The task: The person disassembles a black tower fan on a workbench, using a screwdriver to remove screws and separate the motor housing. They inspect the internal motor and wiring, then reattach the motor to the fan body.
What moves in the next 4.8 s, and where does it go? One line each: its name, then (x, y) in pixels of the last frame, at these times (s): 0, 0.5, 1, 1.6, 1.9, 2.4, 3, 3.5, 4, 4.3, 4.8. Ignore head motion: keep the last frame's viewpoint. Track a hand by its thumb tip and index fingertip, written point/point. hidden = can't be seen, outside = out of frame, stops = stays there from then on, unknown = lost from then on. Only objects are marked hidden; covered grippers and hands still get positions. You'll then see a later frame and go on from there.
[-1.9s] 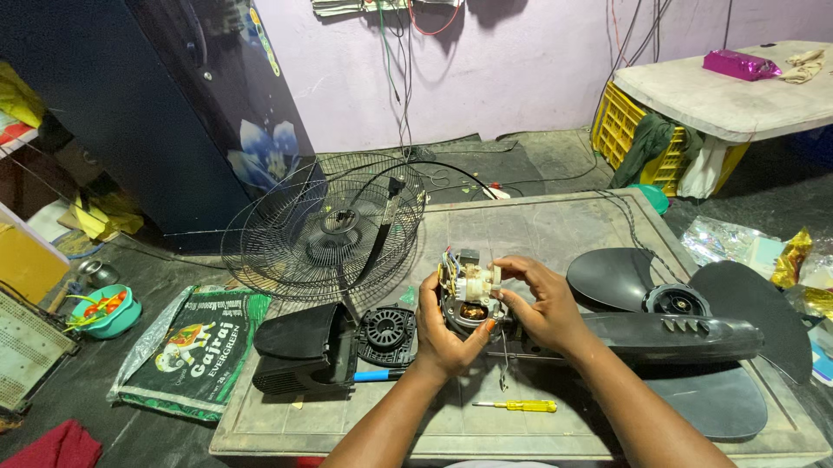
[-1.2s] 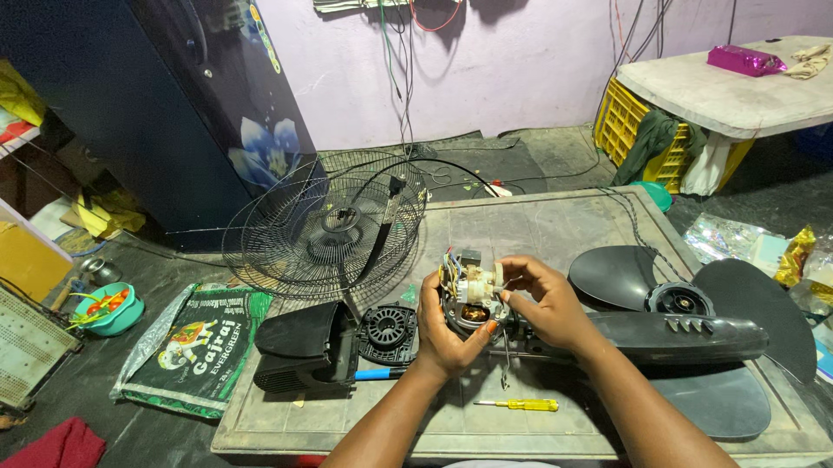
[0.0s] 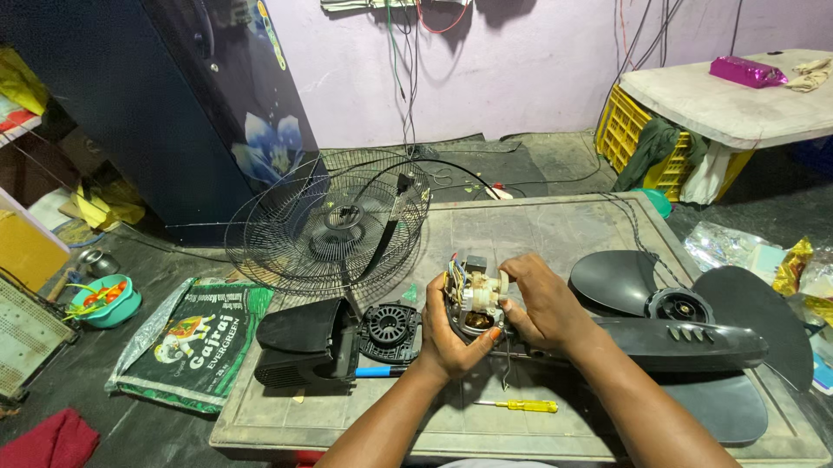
right hand: (502, 305)/(501, 272) (506, 304)/(505, 266) (507, 288)/(505, 269) (521, 281)/(511, 264) (496, 290)/(493, 283) (508, 303)/(488, 279) (502, 309)/(490, 280) (504, 302)/(493, 273) (502, 294)/(506, 286) (500, 279)/(509, 288) (502, 271)/(516, 287)

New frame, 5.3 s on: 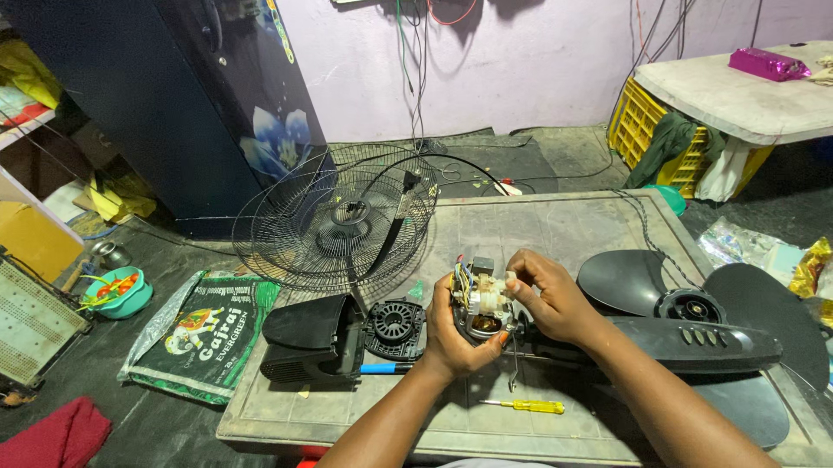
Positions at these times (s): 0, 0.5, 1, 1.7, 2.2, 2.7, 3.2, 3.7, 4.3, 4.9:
left hand: (504, 333)/(467, 275) (501, 331)/(465, 275) (501, 332)/(467, 276) (500, 331)/(464, 275) (500, 328)/(464, 274) (510, 328)/(447, 272) (509, 318)/(452, 277) (506, 317)/(455, 276) (506, 318)/(452, 277) (452, 285)/(459, 262)
right hand: (507, 284)/(514, 285) (516, 289)/(511, 275) (510, 269)/(514, 286) (505, 290)/(504, 280) (507, 269)/(519, 289) (523, 268)/(519, 293) (529, 270)/(520, 297) (527, 274)/(516, 297) (520, 280)/(509, 292) (525, 281)/(515, 299)

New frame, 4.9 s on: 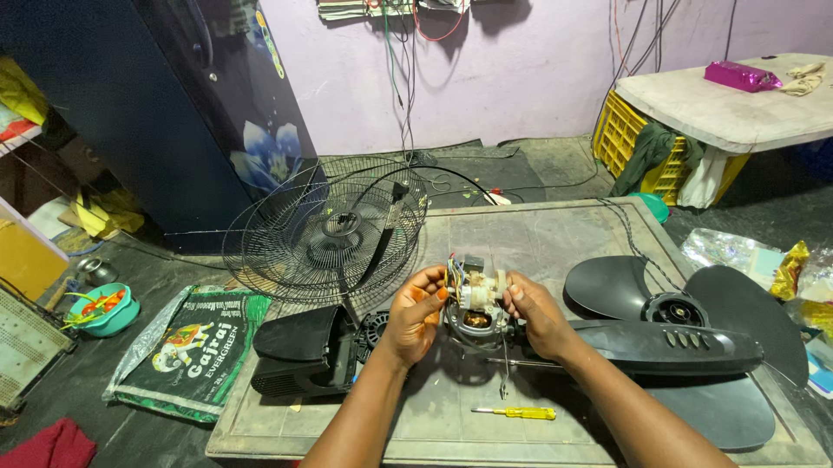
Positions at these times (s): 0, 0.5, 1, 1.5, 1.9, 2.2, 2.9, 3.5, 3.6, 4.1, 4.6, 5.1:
black fan column with attached motor: (607, 343) (596, 335) (598, 334) (602, 335) (604, 334) (603, 336) (603, 337) (605, 340) (607, 343) (608, 343) (607, 340) (619, 307)
left hand: (443, 293)/(450, 270) (455, 304)/(452, 287) (456, 296)/(456, 284) (456, 299)/(455, 289) (457, 301)/(457, 291) (458, 300)/(457, 293) (455, 300)/(457, 294) (454, 300)/(455, 292) (453, 302)/(454, 292) (456, 302)/(450, 281) (502, 337)/(471, 285) (450, 316)/(430, 266)
right hand: (514, 288)/(506, 306) (501, 326)/(484, 292) (487, 333)/(492, 299) (503, 312)/(499, 274) (505, 279)/(499, 279) (496, 283)/(504, 287) (489, 276)/(506, 289) (494, 276)/(507, 294) (493, 277)/(508, 295) (496, 300)/(506, 293) (496, 310)/(494, 280) (508, 393)/(487, 352)

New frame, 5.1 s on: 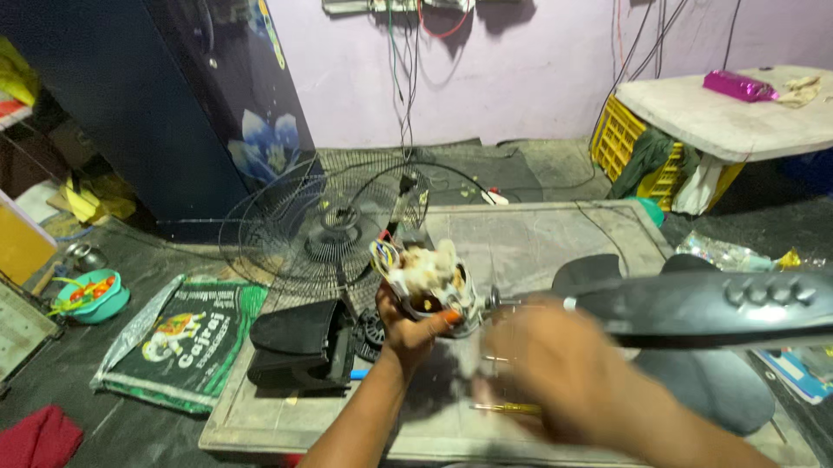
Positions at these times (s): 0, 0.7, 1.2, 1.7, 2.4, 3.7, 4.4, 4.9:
black fan column with attached motor: (625, 312) (643, 313) (654, 352) (636, 347) (623, 302) (597, 268) (494, 266) (476, 249)
left hand: (454, 316)/(434, 265) (456, 334)/(476, 312) (474, 327)/(446, 266) (468, 372)/(494, 327) (475, 396)/(474, 346) (486, 399)/(474, 338) (488, 404)/(466, 332) (497, 410)/(469, 330)
right hand: (513, 396)/(494, 354) (589, 355)/(616, 283) (620, 394)/(639, 319) (623, 367)/(590, 315) (546, 332)/(602, 301) (617, 294)/(591, 257) (538, 326)/(554, 308) (476, 311)/(478, 265)

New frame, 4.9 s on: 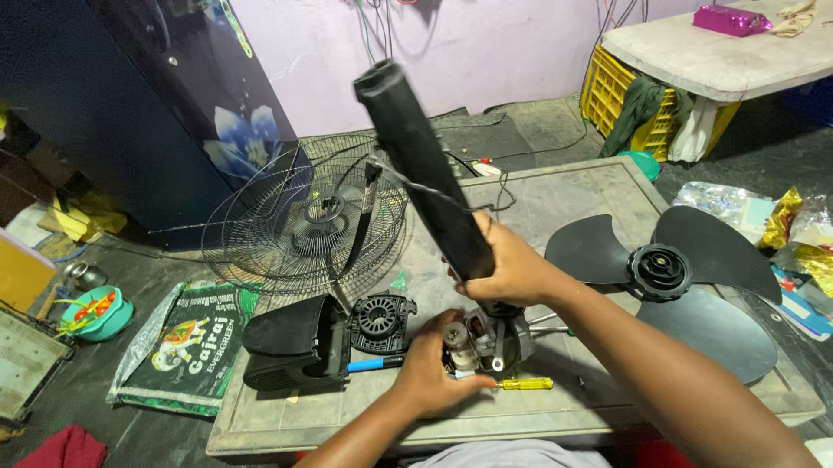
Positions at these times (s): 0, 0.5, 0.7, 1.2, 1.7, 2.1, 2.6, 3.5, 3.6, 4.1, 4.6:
black fan column with attached motor: (453, 227) (553, 216) (551, 220) (541, 230) (547, 230) (506, 231) (504, 223) (491, 223) stops
left hand: (490, 384)/(455, 309) (535, 399)/(497, 325) (539, 381)/(500, 323) (505, 367)/(482, 317) (477, 294)/(475, 281) (481, 312)/(488, 300) (497, 368)/(480, 299) (501, 375)/(478, 306) (503, 377)/(478, 308) (500, 379)/(476, 307) (495, 385)/(476, 307)
right hand: (458, 290)/(458, 243) (542, 286)/(515, 228) (536, 294)/(510, 233) (547, 312)/(498, 250) (569, 303)/(503, 253) (525, 320)/(478, 260) (525, 332)/(508, 306) (541, 349)/(541, 318) (540, 352)/(541, 322) (563, 320)/(551, 314) (525, 255)/(519, 255)

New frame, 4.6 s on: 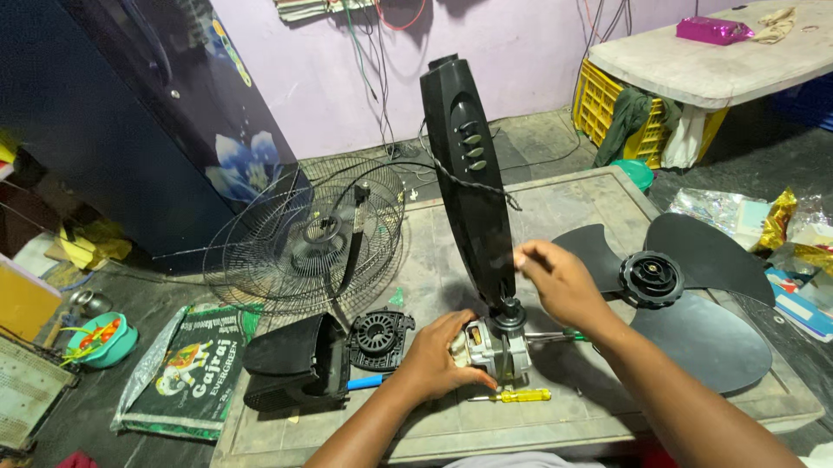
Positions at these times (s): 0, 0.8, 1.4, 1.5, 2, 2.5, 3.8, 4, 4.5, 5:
black fan column with attached motor: (482, 231) (543, 222) (555, 219) (561, 220) (571, 227) (569, 229) (584, 231) (585, 230) (594, 236) (604, 242)
left hand: (491, 390)/(469, 313) (489, 382)/(466, 303) (488, 382)/(468, 299) (487, 379)/(468, 299) (446, 344)/(451, 327) (441, 345)/(451, 328) (446, 346)/(458, 332) (446, 344)/(456, 330) (445, 338)/(456, 330) (448, 349)/(459, 340)
right hand: (513, 259)/(508, 259) (577, 265)/(506, 228) (541, 276)/(519, 241) (548, 276)/(523, 243) (556, 284)/(530, 253) (547, 291)/(529, 253) (580, 297)/(534, 257) (580, 297)/(534, 257) (591, 311)/(532, 267) (606, 313)/(534, 284)

